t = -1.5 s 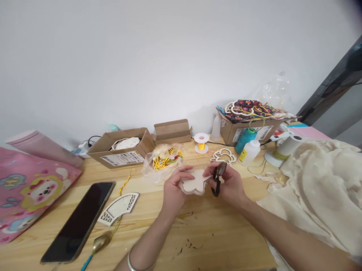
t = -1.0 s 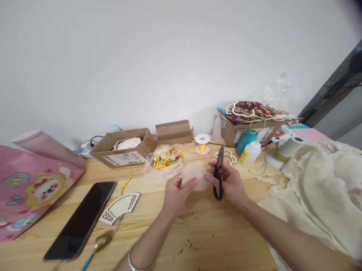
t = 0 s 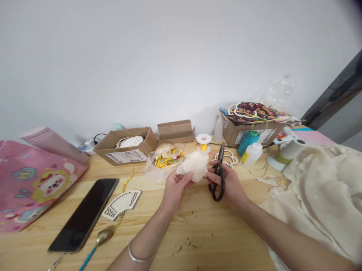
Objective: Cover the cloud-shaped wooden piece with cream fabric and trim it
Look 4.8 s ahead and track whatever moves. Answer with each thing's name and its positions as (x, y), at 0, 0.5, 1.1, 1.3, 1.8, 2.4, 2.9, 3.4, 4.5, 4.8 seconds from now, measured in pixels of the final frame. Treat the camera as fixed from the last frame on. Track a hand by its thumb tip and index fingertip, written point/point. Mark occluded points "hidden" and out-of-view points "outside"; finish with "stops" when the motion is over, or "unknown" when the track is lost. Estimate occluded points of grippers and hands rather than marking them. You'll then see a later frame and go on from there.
cloud-shaped wooden piece covered with cream fabric: (194, 166) (193, 172) (193, 176) (192, 177) (194, 177) (193, 176) (190, 176) (197, 182) (186, 170) (182, 171)
black scissors: (218, 172) (217, 172) (217, 174) (216, 175) (217, 173) (217, 173) (221, 170) (218, 175) (228, 166) (221, 179)
left hand: (191, 172)/(191, 163) (195, 175)/(193, 166) (187, 169)/(192, 168) (195, 176)/(193, 168) (186, 169)/(193, 166) (183, 167)/(192, 165) (192, 175)/(194, 169) (199, 181)/(198, 180) (189, 171)/(188, 165) (187, 171)/(183, 162)
right hand: (206, 173)/(210, 163) (206, 174)/(210, 165) (205, 178)/(208, 168) (204, 180)/(207, 169) (206, 177)/(209, 168) (205, 177)/(209, 167) (213, 169)/(212, 163) (205, 182)/(210, 170) (224, 162)/(218, 158) (210, 175)/(207, 168)

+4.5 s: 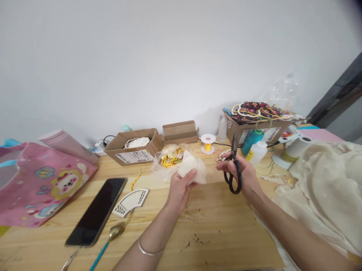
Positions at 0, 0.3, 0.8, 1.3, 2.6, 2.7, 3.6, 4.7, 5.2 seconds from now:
black scissors: (234, 163) (227, 176) (219, 181) stops
right hand: (229, 159)/(223, 156) (216, 172)/(212, 166) (210, 183)/(209, 170) (211, 182)/(208, 172) (214, 181)/(215, 176) (214, 181)/(214, 176) stops

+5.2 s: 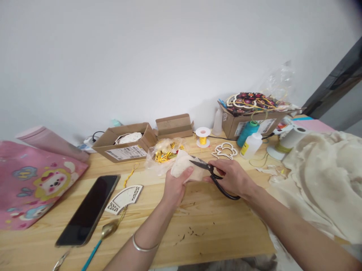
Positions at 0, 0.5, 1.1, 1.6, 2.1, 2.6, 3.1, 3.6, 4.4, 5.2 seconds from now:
left hand: (192, 168)/(189, 161) (192, 167)/(190, 160) (191, 168)/(188, 160) (187, 165)/(184, 158) (186, 165)/(182, 156) (186, 164)/(181, 154) (186, 165)/(183, 157) (187, 166)/(183, 158) (185, 165)/(181, 155) (188, 166)/(184, 158)
right hand: (207, 177)/(207, 168) (206, 175)/(208, 168) (208, 181)/(210, 170) (208, 178)/(210, 174) (207, 177)/(213, 175) (206, 177)/(214, 177) (210, 174)/(212, 170) (211, 175)/(216, 175) (210, 183)/(213, 174) (212, 182)/(220, 178)

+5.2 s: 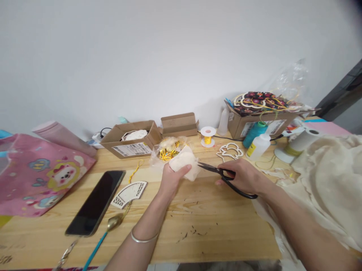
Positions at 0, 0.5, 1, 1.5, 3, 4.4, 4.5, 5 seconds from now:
left hand: (192, 165)/(189, 157) (194, 167)/(191, 158) (194, 168)/(191, 159) (194, 170)/(192, 160) (188, 162)/(186, 156) (191, 163)/(185, 153) stops
right hand: (217, 181)/(225, 178) (217, 182)/(223, 178) (219, 182)/(226, 180) (219, 184)/(229, 184) (211, 174)/(212, 169) (209, 183)/(209, 183) (209, 182)/(211, 186) (208, 183)/(215, 187)

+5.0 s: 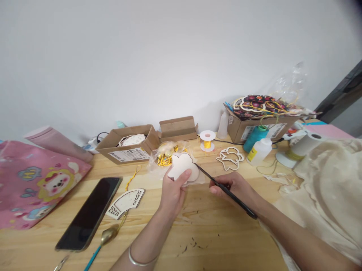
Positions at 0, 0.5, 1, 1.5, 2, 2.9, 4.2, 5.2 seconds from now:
cloud-shaped wooden piece covered with cream fabric: (184, 169) (184, 169) (183, 169) (184, 170) (184, 170) (182, 170) (202, 178) (187, 170)
black scissors: (223, 188) (224, 188) (224, 187) (225, 189) (225, 188) (228, 188) (230, 180) (226, 184)
left hand: (191, 169)/(184, 157) (190, 170)/(184, 158) (190, 170)/(184, 158) (190, 172)/(185, 161) (192, 173)/(187, 162) (189, 171)/(183, 160) (210, 184)/(209, 175) (196, 175)/(191, 165)
right hand: (209, 192)/(216, 196) (210, 193)/(217, 196) (213, 194)/(214, 194) (213, 195)/(214, 192) (212, 192)/(218, 193) (218, 195)/(215, 189) (215, 179)/(213, 167) (216, 183)/(219, 181)

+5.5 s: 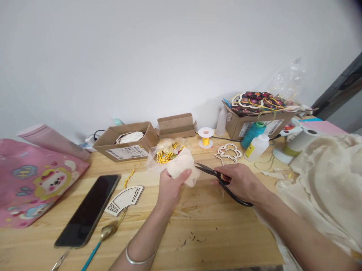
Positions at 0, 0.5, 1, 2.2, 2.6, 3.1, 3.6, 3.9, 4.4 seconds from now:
cloud-shaped wooden piece covered with cream fabric: (183, 166) (183, 166) (183, 166) (184, 166) (184, 167) (185, 167) (199, 168) (192, 165) (188, 168)
black scissors: (222, 182) (222, 182) (221, 181) (223, 183) (222, 183) (235, 168) (231, 164) (227, 167) (232, 173)
left hand: (190, 169)/(185, 160) (191, 169)/(186, 160) (191, 169)/(186, 160) (192, 169)/(187, 157) (192, 169)/(187, 157) (193, 170)/(189, 161) (202, 175)/(200, 166) (195, 170)/(192, 159) (193, 168)/(190, 162)
right hand: (214, 180)/(219, 181) (215, 180)/(220, 183) (214, 179)/(220, 180) (212, 184)/(223, 187) (212, 183)/(223, 187) (219, 165)/(222, 165) (217, 166)/(220, 160) (217, 167)/(216, 160) (221, 168)/(213, 163)

